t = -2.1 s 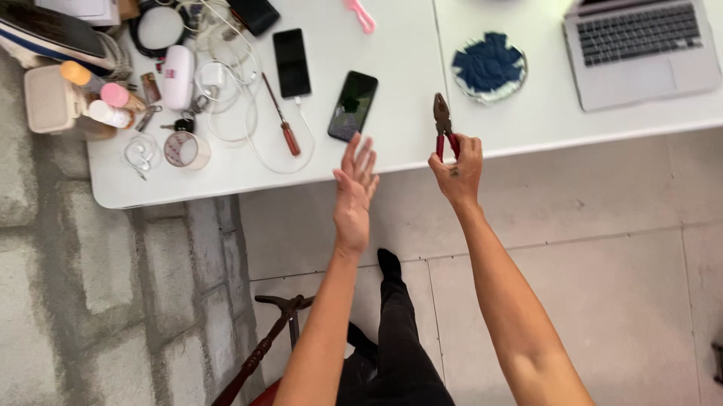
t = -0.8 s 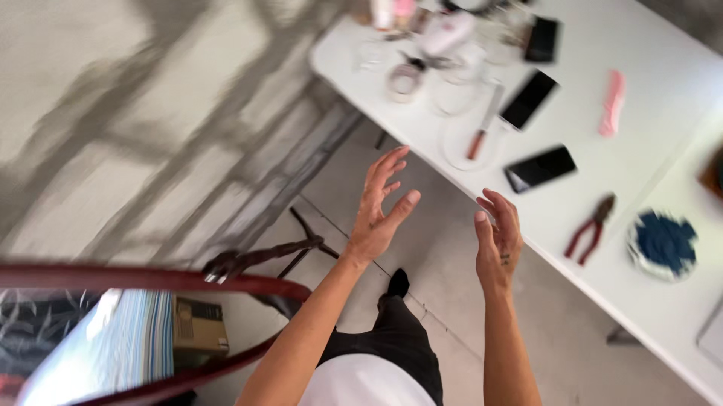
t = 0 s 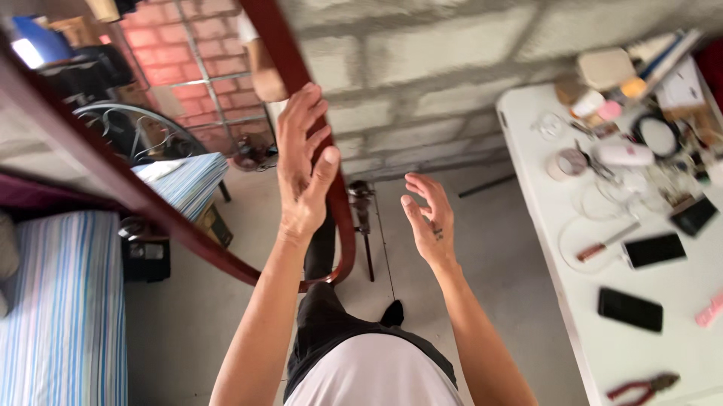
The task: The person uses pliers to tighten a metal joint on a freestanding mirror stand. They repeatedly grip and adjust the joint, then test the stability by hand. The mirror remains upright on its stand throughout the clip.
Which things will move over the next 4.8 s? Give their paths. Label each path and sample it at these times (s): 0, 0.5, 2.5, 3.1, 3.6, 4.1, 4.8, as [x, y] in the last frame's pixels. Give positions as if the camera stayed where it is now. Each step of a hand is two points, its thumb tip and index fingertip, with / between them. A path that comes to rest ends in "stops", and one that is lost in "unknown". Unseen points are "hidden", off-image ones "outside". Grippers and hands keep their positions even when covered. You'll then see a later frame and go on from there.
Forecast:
oval wooden-framed standing mirror: [209, 130] [209, 130] hidden [213, 150] [213, 150] [223, 152] [221, 150]
left hand: [334, 154]/[312, 94] [177, 151]/[162, 99] unknown
right hand: [405, 196]/[409, 176] [370, 186]/[367, 178] [380, 191]/[379, 204] [376, 184]/[380, 204] [382, 193]/[382, 207] [382, 190]/[382, 209] [381, 190]/[388, 210]

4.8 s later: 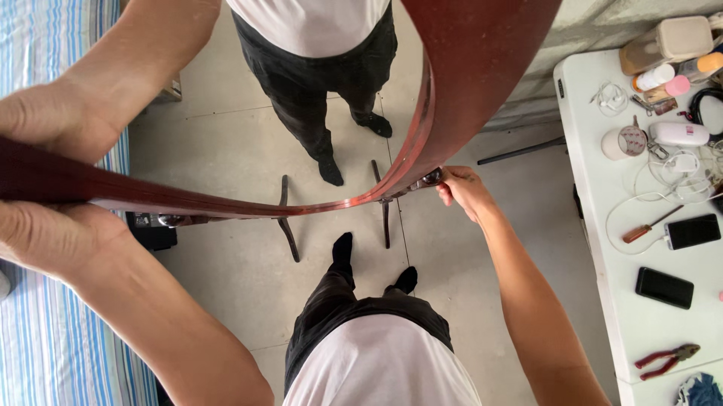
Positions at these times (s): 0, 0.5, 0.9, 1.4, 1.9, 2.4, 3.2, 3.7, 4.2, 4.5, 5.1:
oval wooden-framed standing mirror: [265, 101] [254, 102] [264, 105] [287, 111] [300, 89] [321, 87] [313, 97] [312, 100] [313, 99] [300, 101] [292, 100]
right hand: [439, 164]/[444, 187] [437, 168]/[441, 186] [437, 171]/[439, 192] [463, 177]/[464, 189] [471, 165]/[469, 176] [467, 163]/[466, 180] [461, 173]/[456, 175] [459, 169]/[462, 182] [461, 171]/[458, 178] [455, 165]/[458, 179] [456, 163]/[455, 176]

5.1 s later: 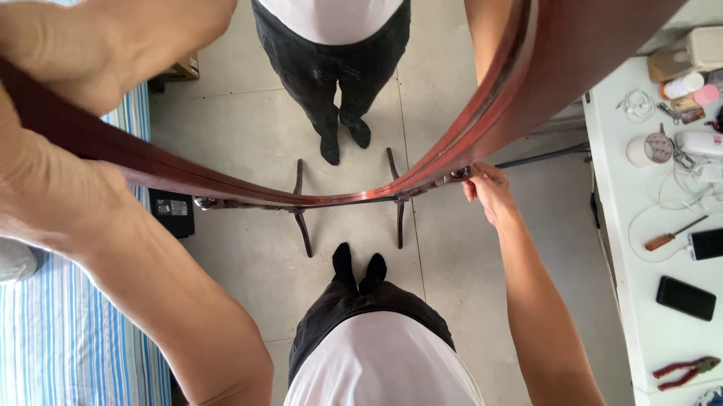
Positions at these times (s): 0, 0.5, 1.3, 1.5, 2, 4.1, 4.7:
oval wooden-framed standing mirror: [311, 96] [300, 94] [310, 95] [310, 95] [339, 72] [382, 67] [342, 65]
left hand: [17, 128]/[39, 124] [17, 147]/[31, 141] [43, 122]/[37, 115] [53, 109]/[42, 102] [63, 67]/[9, 54] [213, 143]/[212, 137] [152, 137]/[172, 119]
right hand: [468, 169]/[466, 181] [465, 169]/[462, 167] [465, 169]/[463, 167] [471, 168]/[468, 173] [482, 168]/[479, 183] [665, 52]/[629, 9] [651, 90]/[623, 66]

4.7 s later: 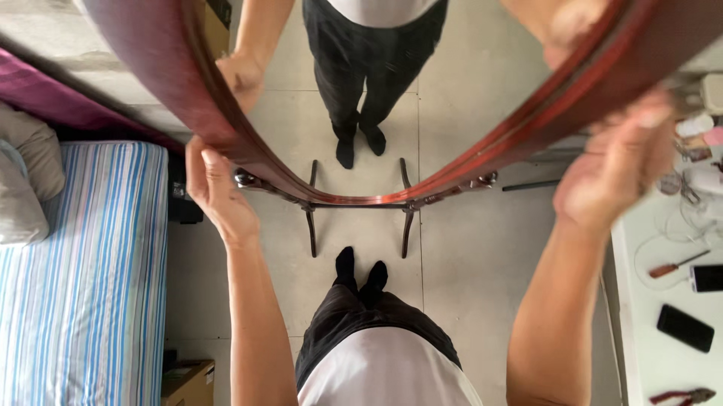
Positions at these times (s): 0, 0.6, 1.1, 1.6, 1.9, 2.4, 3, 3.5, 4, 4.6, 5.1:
oval wooden-framed standing mirror: [378, 90] [335, 84] [324, 78] [331, 75] [329, 70] [321, 86] [317, 89] [317, 87] [322, 86] [324, 84] [329, 84]
left hand: [206, 147]/[221, 132] [235, 145]/[186, 123] [211, 156]/[176, 125] [493, 142]/[517, 104] [491, 133]/[488, 117] [473, 143]/[477, 129] [469, 151]/[472, 140] [464, 155]/[468, 138] [458, 144]/[463, 138] [461, 154]/[464, 140] [458, 148]/[461, 141]
right hand: [653, 120]/[626, 98] [495, 166]/[485, 171] [488, 166]/[480, 174] [491, 163]/[484, 165] [486, 164]/[480, 170] [475, 166]/[476, 173] [469, 168]/[470, 178] [478, 174]/[474, 181] [469, 167]/[467, 172] [476, 166]/[478, 180] [473, 167]/[473, 151]

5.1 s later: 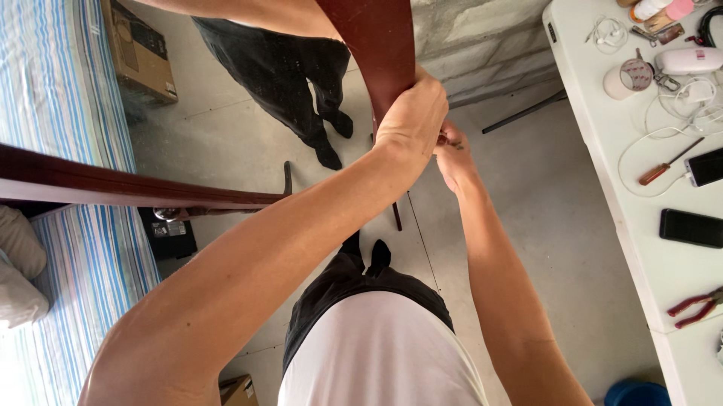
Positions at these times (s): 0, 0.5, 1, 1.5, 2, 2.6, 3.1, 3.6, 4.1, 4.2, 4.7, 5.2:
oval wooden-framed standing mirror: [220, 101] [219, 103] [218, 102] [220, 108] [219, 108] [217, 106] [212, 110] [216, 111] [215, 104] [208, 105] [257, 94] [319, 55]
left hand: [383, 131]/[383, 123] [382, 121]/[380, 121] [379, 118]/[379, 123] [398, 137]/[378, 115] [393, 133]/[377, 117] [386, 117]/[376, 118] [372, 114]/[365, 114] [380, 125]/[368, 120] [383, 126]/[381, 118] [396, 138]/[388, 127] [387, 128]/[408, 118] [306, 220]/[309, 211]
right hand: [424, 140]/[420, 124] [424, 130]/[423, 144] [427, 126]/[422, 124] [421, 133]/[421, 142] [421, 128]/[420, 145] [421, 131]/[418, 127] [419, 128]/[419, 139] [417, 129]/[417, 130] [420, 121]/[428, 109] [410, 131]/[420, 113] [409, 137]/[418, 119] [431, 138]/[431, 109]

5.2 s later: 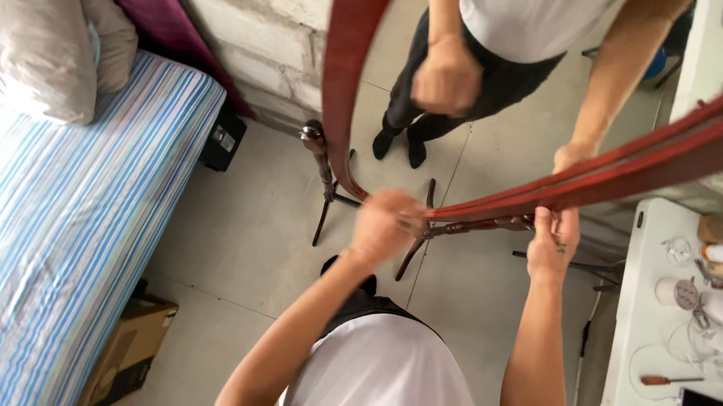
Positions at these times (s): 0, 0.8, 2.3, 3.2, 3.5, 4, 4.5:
oval wooden-framed standing mirror: [486, 96] [435, 107] [436, 111] [426, 102] [424, 102] [420, 98] [413, 102]
left hand: [414, 218]/[422, 212] [278, 122]/[281, 71] [305, 103]/[294, 107] [298, 114]/[282, 126] [291, 111]/[273, 121] [292, 107]/[273, 131] [284, 106]/[266, 129]
right hand: [541, 208]/[554, 185] [530, 212]/[533, 197] [515, 231]/[510, 239] [514, 225]/[508, 231] [516, 225]/[508, 229] [516, 225]/[510, 229] [513, 224]/[511, 239]

